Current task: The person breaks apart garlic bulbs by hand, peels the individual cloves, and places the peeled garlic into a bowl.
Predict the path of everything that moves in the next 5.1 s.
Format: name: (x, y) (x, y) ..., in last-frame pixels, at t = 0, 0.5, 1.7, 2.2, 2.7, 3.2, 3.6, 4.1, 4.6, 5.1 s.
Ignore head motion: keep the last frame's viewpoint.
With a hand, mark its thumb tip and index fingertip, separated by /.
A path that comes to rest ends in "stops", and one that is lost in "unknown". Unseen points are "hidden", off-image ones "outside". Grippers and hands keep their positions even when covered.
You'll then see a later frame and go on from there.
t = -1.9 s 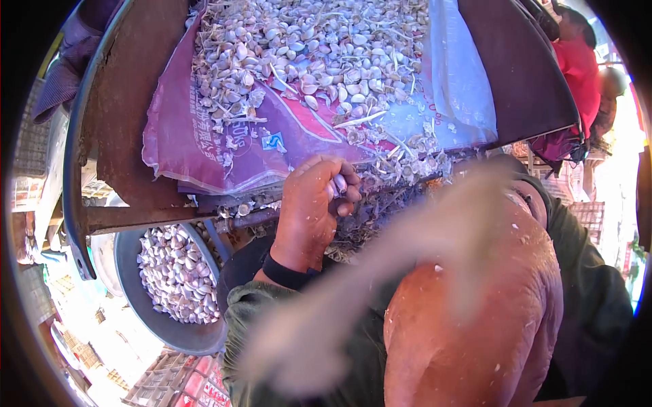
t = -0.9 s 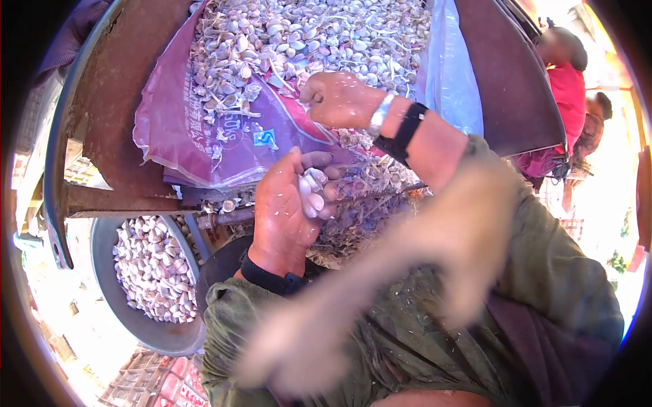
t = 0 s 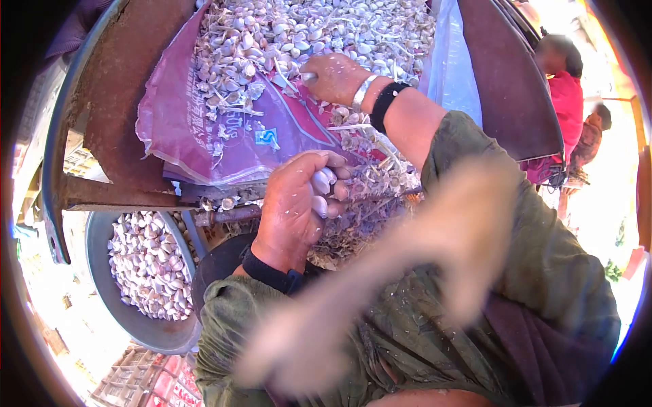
handful of garlic cloves: (322, 190) (325, 191) (329, 191) (320, 202) (325, 238) (151, 275) (147, 294) (316, 173) (343, 189) (344, 193)
garlic bulb piece with papery skin: (308, 76) (443, 316) (515, 324) (342, 171) (342, 217) hidden hidden hidden hidden hidden
left hand: (316, 155)/(335, 160) (319, 157)/(338, 165) (321, 151)/(342, 161) (321, 156)/(338, 160) (315, 195)/(337, 197) (121, 265)/(133, 236) (130, 278)/(138, 256) (306, 131)/(326, 132) (340, 155)/(352, 157) (348, 159)/(357, 164)
right hand: (310, 82)/(303, 76) (476, 321)/(462, 314) (539, 321)/(527, 303) (359, 188)/(343, 150) (353, 232)/(350, 212) (365, 260)/(354, 254) (382, 134)/(374, 133) (364, 108)/(358, 106) (463, 228)/(445, 220) (506, 328)/(489, 319)

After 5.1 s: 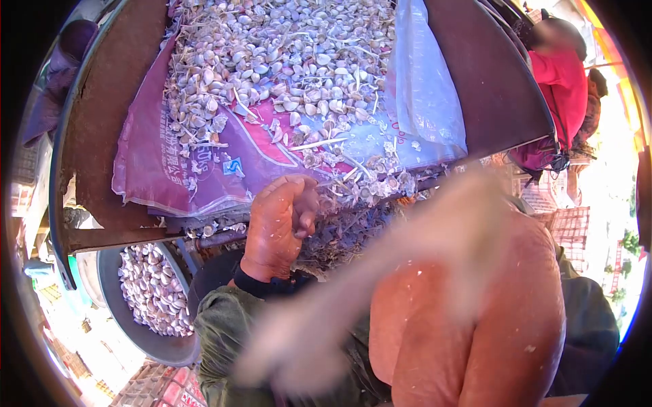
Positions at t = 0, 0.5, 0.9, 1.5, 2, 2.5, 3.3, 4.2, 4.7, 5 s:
handful of garlic cloves: (295, 215) (294, 221) (289, 219) (302, 241) (298, 220) (287, 214) (297, 213) (286, 204) (291, 224) (309, 323)
white garlic clove: hidden hidden hidden hidden hidden hidden hidden (301, 127) (302, 187) (338, 286)
left hand: (296, 181)/(309, 184) (290, 181)/(315, 194) (289, 181)/(306, 185) (314, 210)/(333, 210) (291, 180)/(315, 193) (282, 179)/(297, 178) (287, 177)/(298, 186) (280, 172)/(290, 180) (292, 180)/(306, 188) (313, 283)/(357, 264)
right hand: (391, 383)/(368, 369) (304, 123)/(306, 127) (311, 130)/(305, 123) (322, 200)/(319, 198) (305, 154)/(308, 152) (306, 112)/(307, 109) (300, 196)/(297, 184) (304, 129)/(300, 124) (317, 187)/(309, 180) (327, 146)/(325, 150)

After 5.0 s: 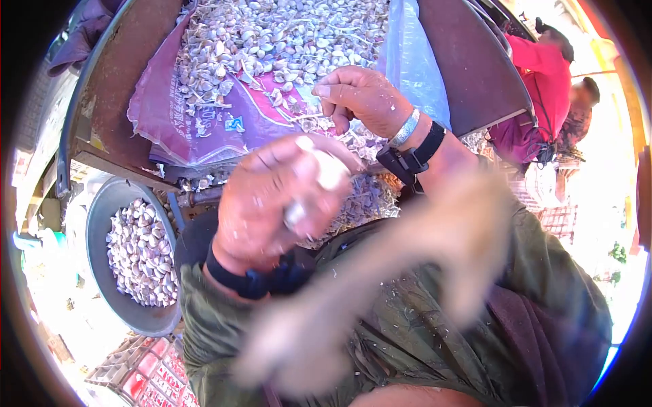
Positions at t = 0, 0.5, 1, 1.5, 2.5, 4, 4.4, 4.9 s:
handful of garlic cloves: (298, 212) (200, 247) (144, 267) hidden hidden hidden hidden (300, 168)
white garlic clove: (328, 169) (202, 213) (134, 242) hidden hidden hidden hidden hidden
left hand: (307, 151)/(345, 158) outside (115, 238)/(138, 224) (188, 152)/(198, 133) (270, 117)/(285, 122) (303, 147)/(308, 158) (306, 143)/(311, 153) (308, 139)/(321, 155)
right hand: (323, 93)/(321, 100) (291, 87)/(287, 85) (307, 94)/(304, 89) (317, 97)/(310, 97) (283, 91)/(282, 87) (411, 268)/(376, 266) (442, 243)/(429, 230) (313, 104)/(307, 102)

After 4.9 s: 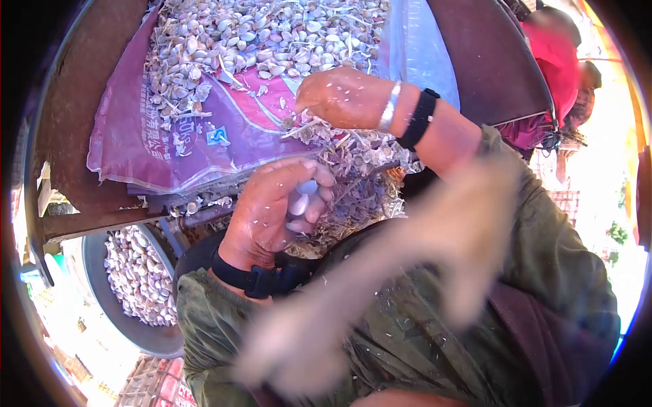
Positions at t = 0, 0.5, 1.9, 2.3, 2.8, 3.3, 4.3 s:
handful of garlic cloves: (301, 199) (297, 190) (276, 198) (287, 189) (304, 190) (304, 182) (321, 202)
left hand: (308, 163)/(324, 180) (298, 156)/(312, 161) (278, 158)/(284, 155) (282, 152)/(298, 158) (300, 148)/(317, 169) (306, 144)/(318, 160) (332, 168)/(346, 186)
right hand: (308, 109)/(301, 107) (317, 107)/(309, 100) (331, 123)/(322, 120) (334, 124)/(336, 115) (339, 100)/(333, 98) (343, 101)/(344, 98) (374, 193)/(366, 186)

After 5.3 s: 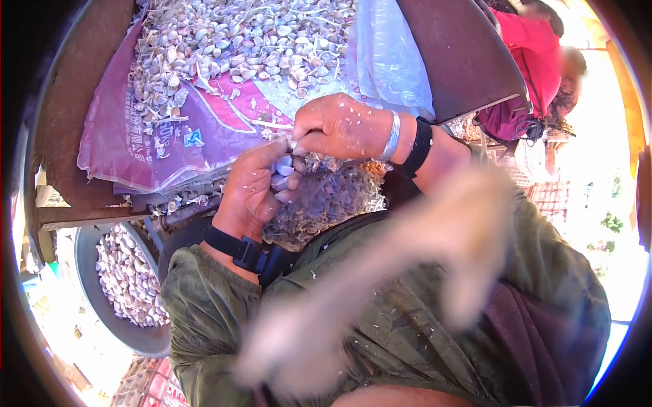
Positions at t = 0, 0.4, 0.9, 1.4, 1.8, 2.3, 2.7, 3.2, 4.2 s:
handful of garlic cloves: (283, 173) (275, 188) hidden hidden hidden hidden hidden (269, 183) (258, 176)
cream garlic clove: (293, 144) (293, 161) (205, 210) (139, 255) (107, 280) hidden hidden hidden hidden
garlic piece with loose husk: hidden hidden hidden (284, 88) (264, 167) hidden hidden hidden hidden
left hand: (283, 142)/(295, 149) (283, 157)/(298, 158) (405, 377)/(433, 341) (436, 383)/(461, 353) (100, 291)/(102, 268) (164, 223)/(187, 193) (320, 179)/(329, 188) (273, 152)/(290, 162) (255, 140)/(269, 146)
right hand: (300, 143)/(299, 139) (298, 109)/(299, 109) (293, 81)/(283, 77) (283, 98)/(277, 86) (281, 173)/(250, 164) outside/(316, 401) (344, 356)/(319, 345) (311, 78)/(308, 74) (291, 159)/(288, 154)

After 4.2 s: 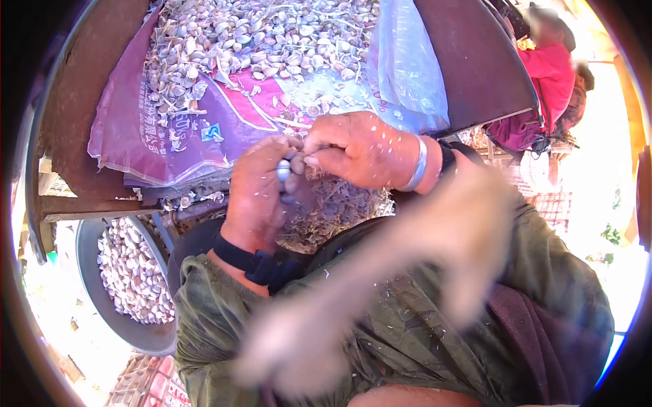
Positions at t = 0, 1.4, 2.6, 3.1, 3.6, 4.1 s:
handful of garlic cloves: (284, 175) (282, 161) (270, 160) (269, 165) (273, 164) (273, 161)
plump ivory garlic clove: hidden hidden hidden hidden (279, 92) (278, 133)
left hand: (283, 139)/(297, 145) (282, 125)/(296, 136) (267, 118)/(282, 126) (268, 129)/(282, 132) (273, 130)/(281, 134) (259, 118)/(281, 125)
right hand: (324, 160)/(321, 155) (306, 75)/(306, 72) (311, 75)/(313, 78) (275, 73)/(269, 71) (276, 91)/(277, 89) (283, 134)/(279, 129)

